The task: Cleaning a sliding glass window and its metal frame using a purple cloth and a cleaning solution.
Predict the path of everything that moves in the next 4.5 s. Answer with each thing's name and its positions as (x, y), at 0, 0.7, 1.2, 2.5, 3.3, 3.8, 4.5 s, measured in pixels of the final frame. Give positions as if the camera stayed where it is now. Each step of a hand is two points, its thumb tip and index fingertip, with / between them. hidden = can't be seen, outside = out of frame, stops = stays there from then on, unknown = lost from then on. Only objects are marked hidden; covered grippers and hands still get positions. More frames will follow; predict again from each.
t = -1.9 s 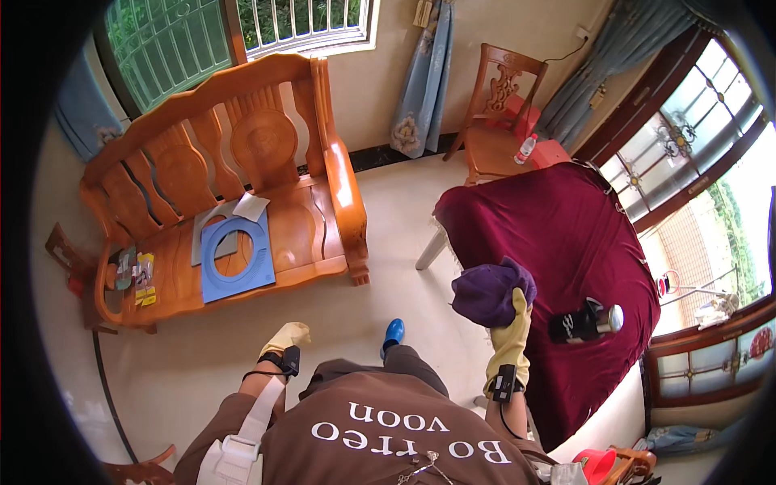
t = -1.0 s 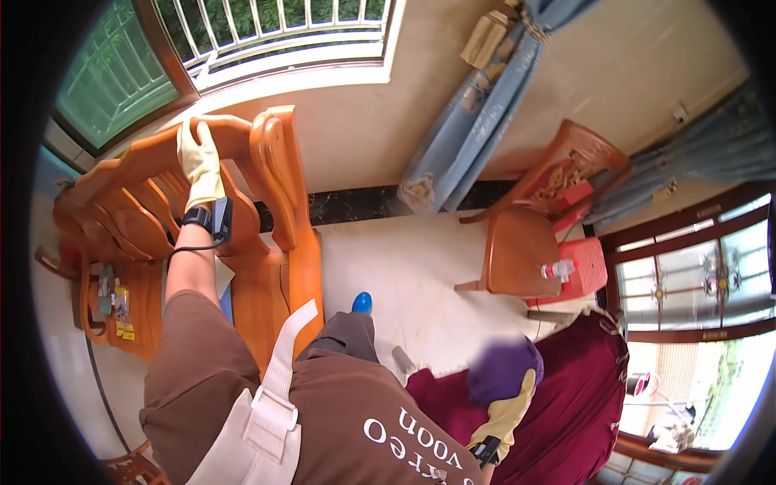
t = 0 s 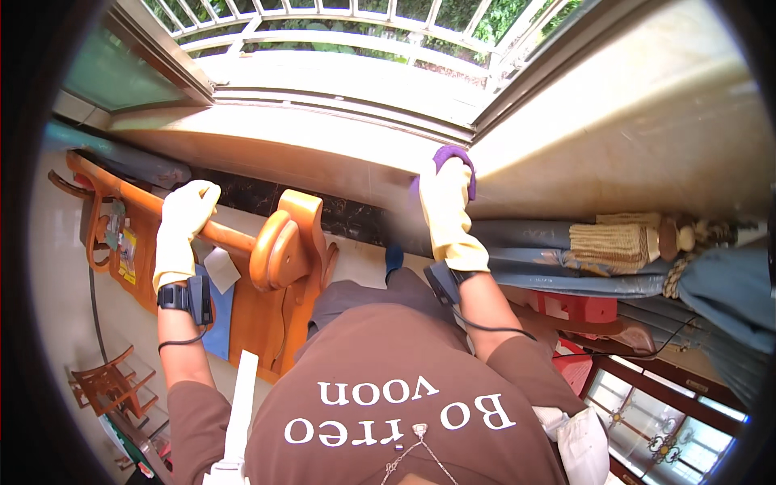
purple cloth: (451, 164) (426, 135) (411, 136) (420, 134) (430, 151) (390, 145) (449, 161)
left hand: (215, 187)/(213, 191) (214, 185)/(213, 178) (195, 171)/(197, 164) (159, 174)/(157, 175) (156, 180)/(155, 178) (164, 174)/(163, 172) (158, 174)/(158, 171)
right hand: (430, 164)/(450, 166) (440, 154)/(445, 155) (434, 124)/(436, 126) (448, 131)/(449, 132) (456, 152)/(457, 151) (405, 137)/(404, 131) (481, 129)/(487, 131)

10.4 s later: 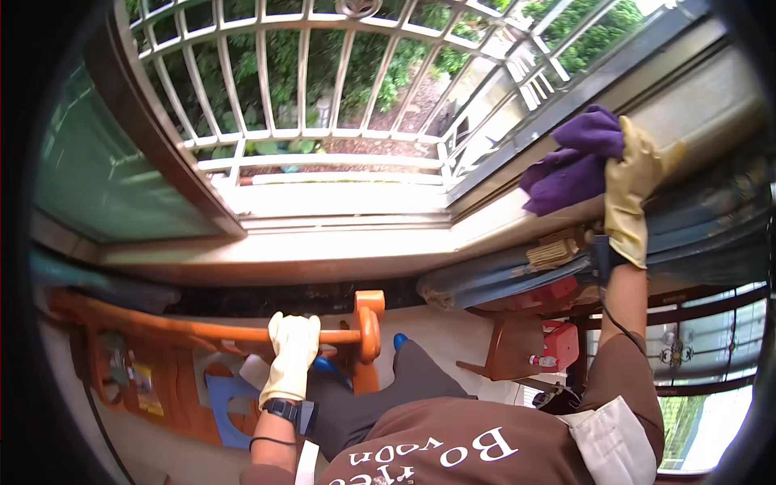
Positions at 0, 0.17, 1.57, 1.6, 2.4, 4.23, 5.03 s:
purple cloth: (574, 161) (576, 157) hidden hidden hidden (296, 60) (544, 73)
left hand: (317, 324)/(307, 328) (317, 335)/(302, 335) (197, 300)/(201, 288) (189, 289)/(195, 279) (202, 369)/(205, 363) (210, 161)/(201, 91) (237, 189)/(240, 176)
right hand: (630, 144)/(633, 115) (607, 146)/(614, 116) unknown

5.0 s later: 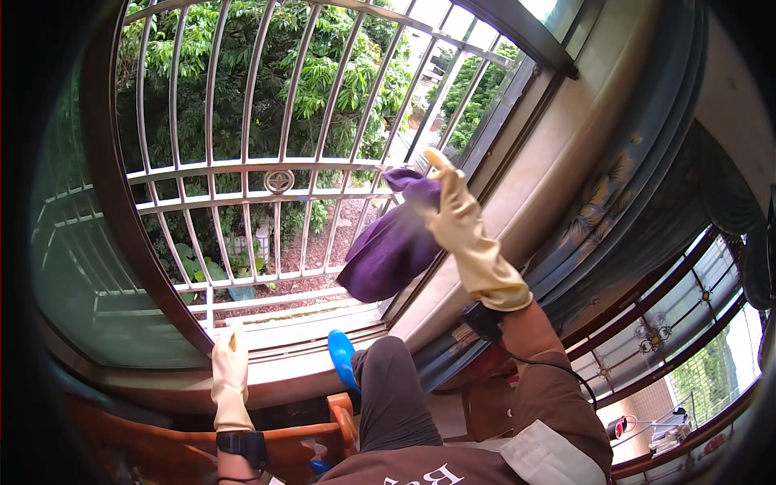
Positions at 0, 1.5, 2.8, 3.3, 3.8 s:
purple cloth: (394, 239) (485, 147) (457, 145) (468, 147) (488, 161)
left hand: (240, 335)/(238, 326) (282, 429)/(282, 433) stops
right hand: (418, 206)/(431, 163) (517, 80)/(548, 80) (497, 81)/(534, 77) (495, 86)/(531, 74) (507, 102)/(526, 93)

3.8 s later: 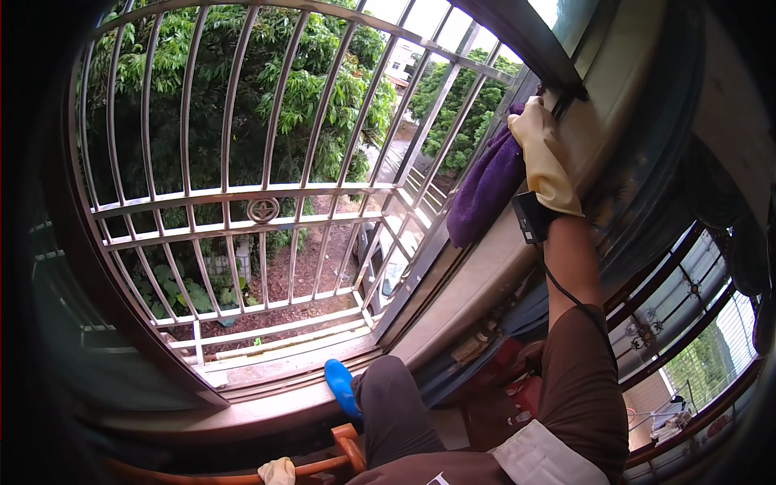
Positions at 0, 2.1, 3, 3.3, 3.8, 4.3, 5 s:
purple cloth: (487, 182) (499, 178) (485, 216) (484, 213) (480, 183) (492, 185) (469, 232)
right hand: (507, 119)/(526, 108) (550, 90)/(555, 89) (532, 133)/(537, 138) (518, 136)/(527, 147) (537, 103)/(547, 106) (550, 91)/(557, 87) (505, 182)/(506, 179)

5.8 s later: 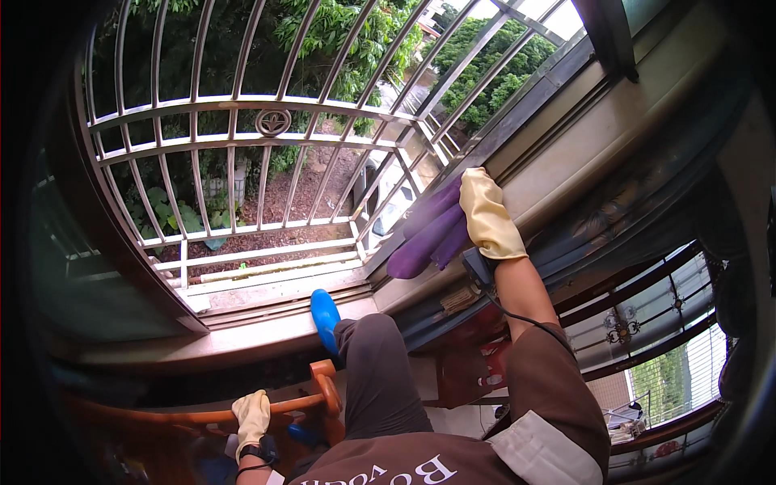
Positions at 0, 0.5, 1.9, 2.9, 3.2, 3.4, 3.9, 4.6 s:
purple cloth: (432, 230) (448, 203) (377, 283) (268, 257) (266, 268) (283, 291) (284, 285) (345, 265)
left hand: (264, 399)/(263, 395) (265, 399)/(262, 394) (249, 389)/(250, 398) (250, 398)/(245, 398) stops
right hand: (471, 180)/(475, 179) (501, 157)/(505, 155) (396, 262)/(397, 260) (285, 257)/(285, 253) (275, 279)/(271, 267) (300, 277)/(295, 276) (301, 287)/(289, 286) (342, 265)/(341, 264)

